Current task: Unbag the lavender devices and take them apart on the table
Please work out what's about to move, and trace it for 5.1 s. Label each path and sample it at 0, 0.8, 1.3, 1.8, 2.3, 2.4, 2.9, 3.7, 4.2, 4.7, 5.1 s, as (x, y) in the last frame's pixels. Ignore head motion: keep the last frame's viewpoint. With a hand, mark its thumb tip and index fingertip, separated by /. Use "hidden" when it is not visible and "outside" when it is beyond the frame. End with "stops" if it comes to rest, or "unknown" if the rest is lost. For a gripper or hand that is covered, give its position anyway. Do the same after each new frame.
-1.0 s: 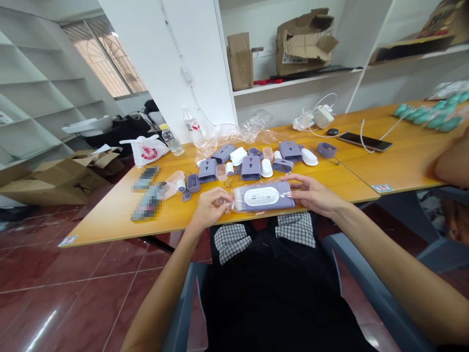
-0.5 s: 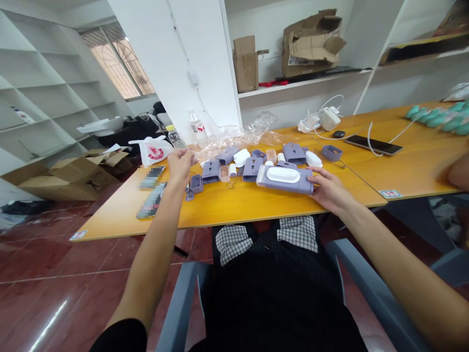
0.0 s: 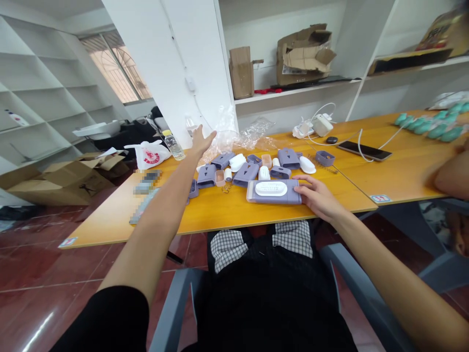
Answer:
lavender device with white oval top: (275, 192) (271, 192) (266, 192) (263, 193) (263, 193) (263, 193) (263, 193) (263, 193) (261, 196) (268, 202) (265, 205)
clear plastic bag: (222, 135) (223, 140) (214, 146) stops
translucent pink end cap: (251, 192) (248, 191) (243, 195) (240, 196) (240, 196) (240, 196) (240, 196) (240, 196) (237, 200) (242, 206) (240, 208)
left hand: (216, 134)/(208, 125) (225, 145)/(223, 142) (230, 198)/(235, 199) (227, 205)/(230, 194) (222, 204)/(223, 193) (222, 204)/(222, 193) (222, 204)/(222, 193) (224, 206)/(227, 200) (243, 211)/(243, 187) (252, 221)/(250, 192) (251, 221)/(249, 196)
right hand: (293, 187)/(293, 179) (288, 189)/(286, 180) (280, 184)/(279, 178) (289, 189)/(283, 181) (288, 196)/(286, 184) (288, 197)/(286, 184) (288, 197)/(286, 184) (290, 200)/(282, 182) (283, 204)/(279, 195) (276, 213)/(270, 188) (271, 218)/(265, 193)

